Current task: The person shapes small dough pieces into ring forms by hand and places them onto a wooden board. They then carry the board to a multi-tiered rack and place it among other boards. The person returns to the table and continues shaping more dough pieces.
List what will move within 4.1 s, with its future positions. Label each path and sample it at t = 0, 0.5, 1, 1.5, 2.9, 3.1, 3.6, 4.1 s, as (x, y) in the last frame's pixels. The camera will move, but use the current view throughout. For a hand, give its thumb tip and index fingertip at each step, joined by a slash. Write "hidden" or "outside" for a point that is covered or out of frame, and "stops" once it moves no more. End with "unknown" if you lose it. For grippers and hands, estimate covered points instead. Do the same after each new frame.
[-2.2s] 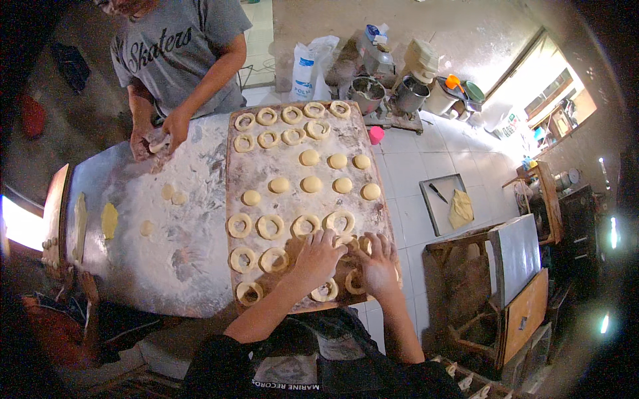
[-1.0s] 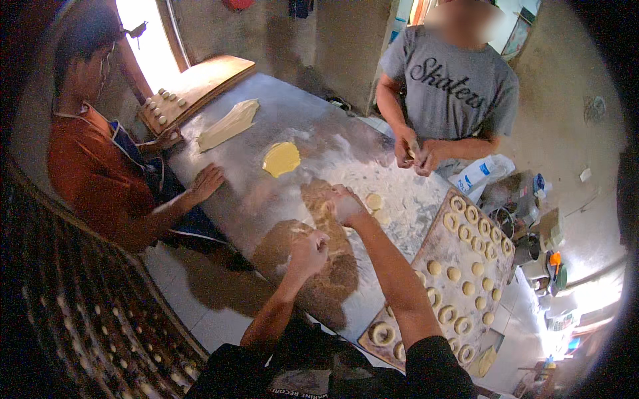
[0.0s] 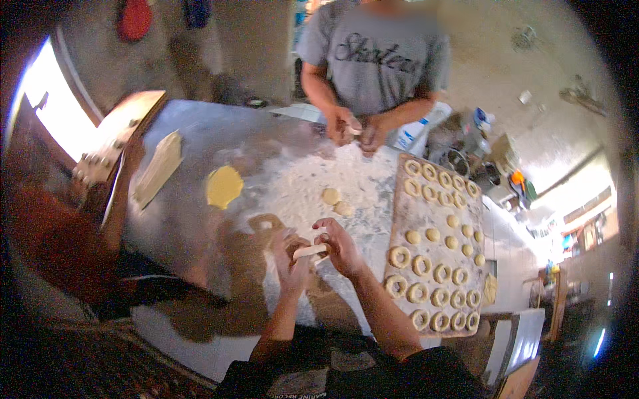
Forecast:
pale dough piece: (310, 250) (416, 256) (486, 285) (476, 275) stops
pale dough piece: (330, 197) (330, 197) (330, 197) (330, 197) (304, 240) (308, 239) (311, 243) (421, 260)
left hand: (301, 249)/(294, 231) (398, 252)/(398, 244) (475, 273)/(473, 269) (470, 272)/(470, 251) (296, 248)/(291, 245) (306, 245)/(300, 242) (308, 242)/(300, 223) (412, 245)/(411, 239)
right hand: (319, 240)/(313, 228) (427, 250)/(413, 239) (490, 272)/(482, 264) (469, 274)/(482, 262) (308, 243)/(307, 229) (310, 248)/(309, 232) (328, 239)/(323, 225) (433, 242)/(420, 232)

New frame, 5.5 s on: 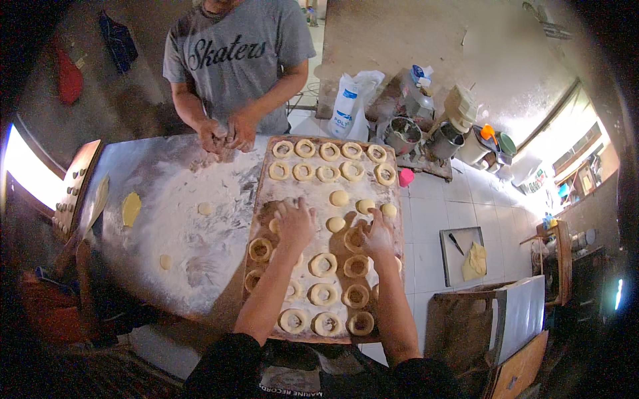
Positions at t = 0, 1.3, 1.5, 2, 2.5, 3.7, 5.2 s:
pale dough piece: (166, 261) (160, 234) (154, 226) (183, 233) (314, 238) (387, 237) (389, 240)
left hand: (319, 219)/(307, 199) (165, 239)/(161, 233) (160, 231)/(152, 222) (187, 229)/(186, 225) (313, 225)/(313, 216) (384, 233)/(379, 208) (168, 239)/(164, 231)
right hand: (360, 229)/(370, 212) (171, 230)/(171, 215) (160, 225)/(159, 209) (181, 215)/(183, 208) (339, 214)/(322, 209) (387, 233)/(408, 217) (177, 226)/(178, 211)

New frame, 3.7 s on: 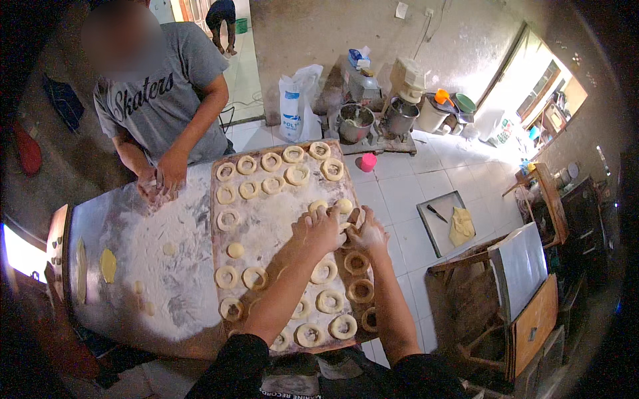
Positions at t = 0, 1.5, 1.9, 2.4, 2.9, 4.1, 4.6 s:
pale dough piece: hidden (155, 280) (157, 282) (183, 277) (268, 258) (285, 243) (285, 243)
pale dough piece: hidden hidden hidden (154, 287) (154, 287) (166, 285) (129, 293)
left hand: (343, 231)/(332, 206) (143, 287)/(138, 280) (142, 283)/(134, 272) (166, 271)/(169, 267) (259, 250)/(259, 243) (179, 283)/(174, 282) (156, 295)/(155, 289)
right hand: (350, 228)/(368, 206) (149, 273)/(146, 258) (142, 270)/(144, 261) (167, 265)/(167, 252) (276, 235)/(265, 228) (182, 278)/(181, 268) (158, 289)/(153, 275)

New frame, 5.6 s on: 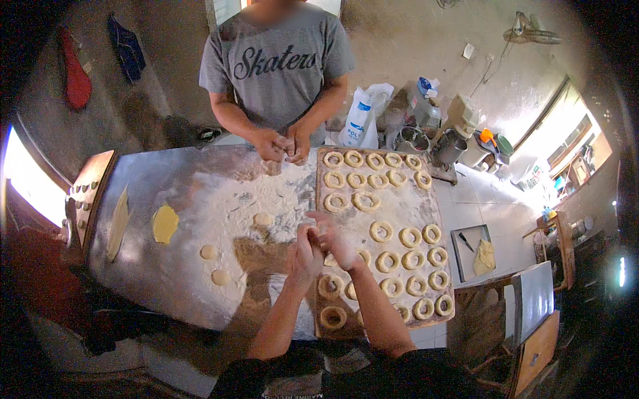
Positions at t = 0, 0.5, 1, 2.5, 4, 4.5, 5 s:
pale dough piece: (321, 237) (380, 228) (361, 226) (357, 232) stops
pale dough piece: (209, 252) (209, 252) (209, 252) (214, 255) (347, 226) (332, 229) (332, 230)
pale dough piece: (221, 277) (221, 277) (221, 277) (221, 277) (221, 277) (221, 277) (249, 277)
left hand: (311, 231)/(308, 226) (359, 217)/(357, 211) (344, 225)/(332, 203) (215, 255)/(209, 245) (340, 220)/(339, 214) (320, 227)/(306, 207) (263, 282)/(249, 270)
right hand: (318, 229)/(312, 213) (380, 207)/(365, 203) (361, 217)/(375, 194) (219, 243)/(217, 223) (360, 214)/(341, 209) (340, 220)/(351, 194) (249, 268)/(253, 254)

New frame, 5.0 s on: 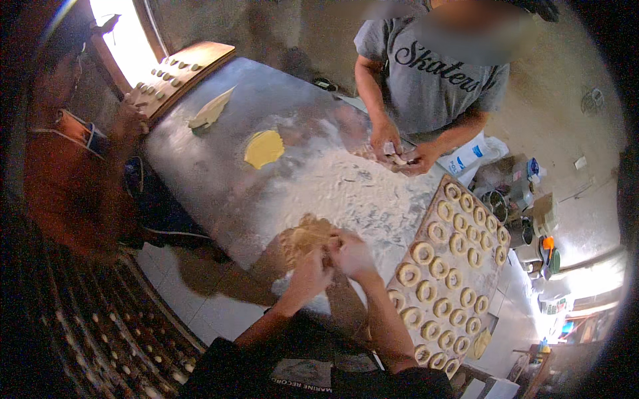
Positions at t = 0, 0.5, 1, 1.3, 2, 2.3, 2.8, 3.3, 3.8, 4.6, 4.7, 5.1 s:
wooden board of dough rings: (451, 279) (451, 279) (451, 279) (451, 279) (451, 279) (451, 279) (451, 279) (451, 279) (451, 279) (451, 279) (451, 279) (439, 282)
pale dough piece: (329, 251) (302, 239) (339, 248) (426, 278) (498, 290) (491, 290) stops
left hand: (335, 262)/(329, 243) (297, 247)/(292, 240) (343, 242)/(337, 225) (417, 254)/(419, 248) (506, 278)/(503, 273) (493, 273)/(493, 256) (462, 262)/(469, 251) (450, 268)/(463, 258) (328, 312)/(323, 297) (340, 323)/(340, 305) (341, 323)/(340, 306) (346, 321)/(342, 307)
right hand: (332, 242)/(341, 230) (304, 243)/(310, 227) (350, 247)/(356, 224) (438, 267)/(436, 248) (518, 285)/(511, 270) (491, 275)/(500, 273) (475, 281)/(484, 271) (466, 295)/(476, 280) (448, 361)/(443, 358) stops

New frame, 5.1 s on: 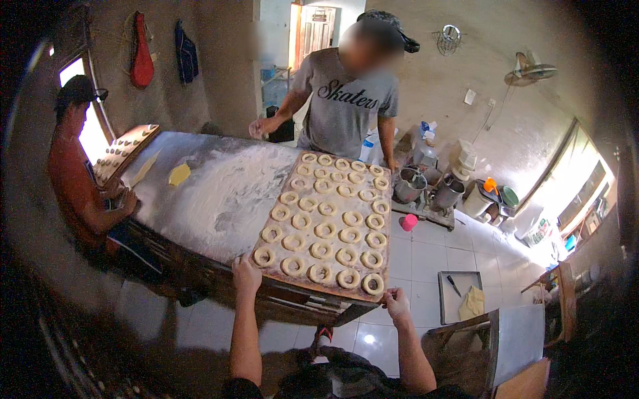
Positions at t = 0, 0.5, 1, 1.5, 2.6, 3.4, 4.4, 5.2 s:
wooden board of dough rings: (327, 221) (335, 239) (298, 228) (176, 321) (127, 370) outside (128, 398) hidden
wooden board of dough balls: hidden hidden hidden hidden hidden hidden (160, 395) (212, 263)
left hand: (253, 265)/(247, 256) (267, 275)/(275, 279) (294, 308)/(281, 303) outside (223, 336)/(222, 372) outside outside (172, 333)/(165, 327)
right hand: (386, 293)/(387, 293) (426, 278)/(410, 286) (345, 203)/(332, 224) (270, 208)/(260, 235) (88, 241)/(101, 269) (55, 301)/(64, 318) (139, 392)/(151, 397) (276, 207)/(273, 205)

